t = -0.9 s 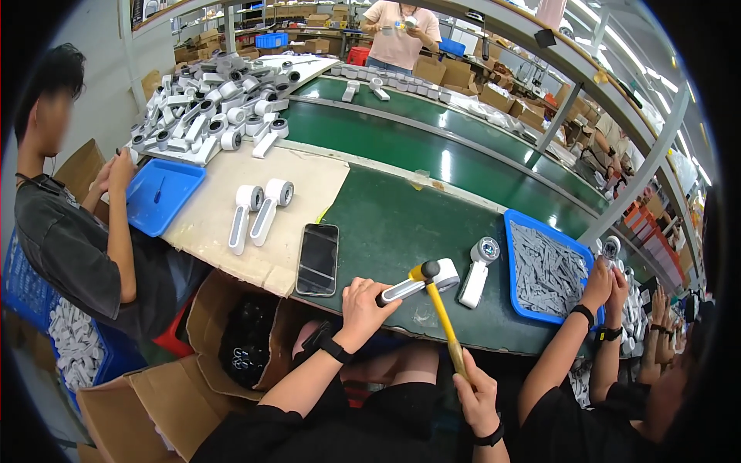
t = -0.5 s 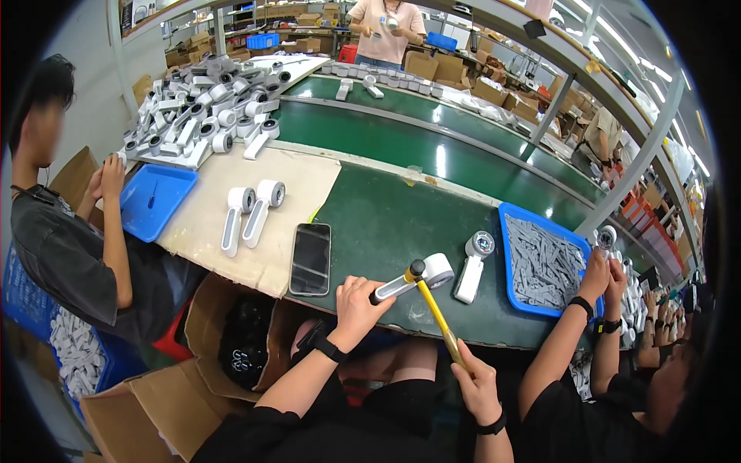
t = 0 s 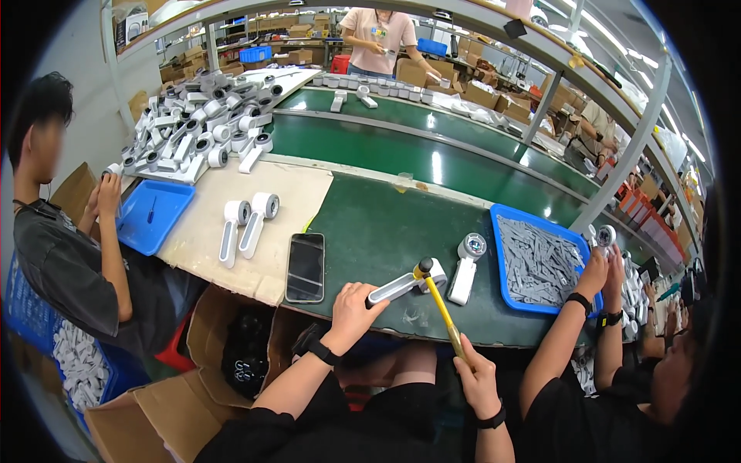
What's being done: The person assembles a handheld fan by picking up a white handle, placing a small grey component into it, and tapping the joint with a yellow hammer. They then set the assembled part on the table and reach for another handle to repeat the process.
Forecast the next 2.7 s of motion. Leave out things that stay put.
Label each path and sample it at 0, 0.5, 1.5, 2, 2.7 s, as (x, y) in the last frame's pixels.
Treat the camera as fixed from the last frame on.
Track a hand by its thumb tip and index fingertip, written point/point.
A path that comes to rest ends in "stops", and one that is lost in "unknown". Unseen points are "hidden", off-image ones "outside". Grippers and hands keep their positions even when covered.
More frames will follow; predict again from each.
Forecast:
yellow hammer: (443, 313) (443, 319) (401, 332) (442, 320) (454, 310)
white handheld fan: (408, 282) (405, 287) (409, 286) (407, 287) (390, 255)
left hand: (386, 302)/(378, 290) (385, 300)/(372, 284) (385, 304)/(376, 292) (386, 304)/(378, 294) (375, 266)/(374, 253)
right hand: (458, 362)/(465, 335) (458, 378)/(465, 349) (430, 385)/(433, 357) (452, 377)/(459, 349) (459, 368)/(468, 342)

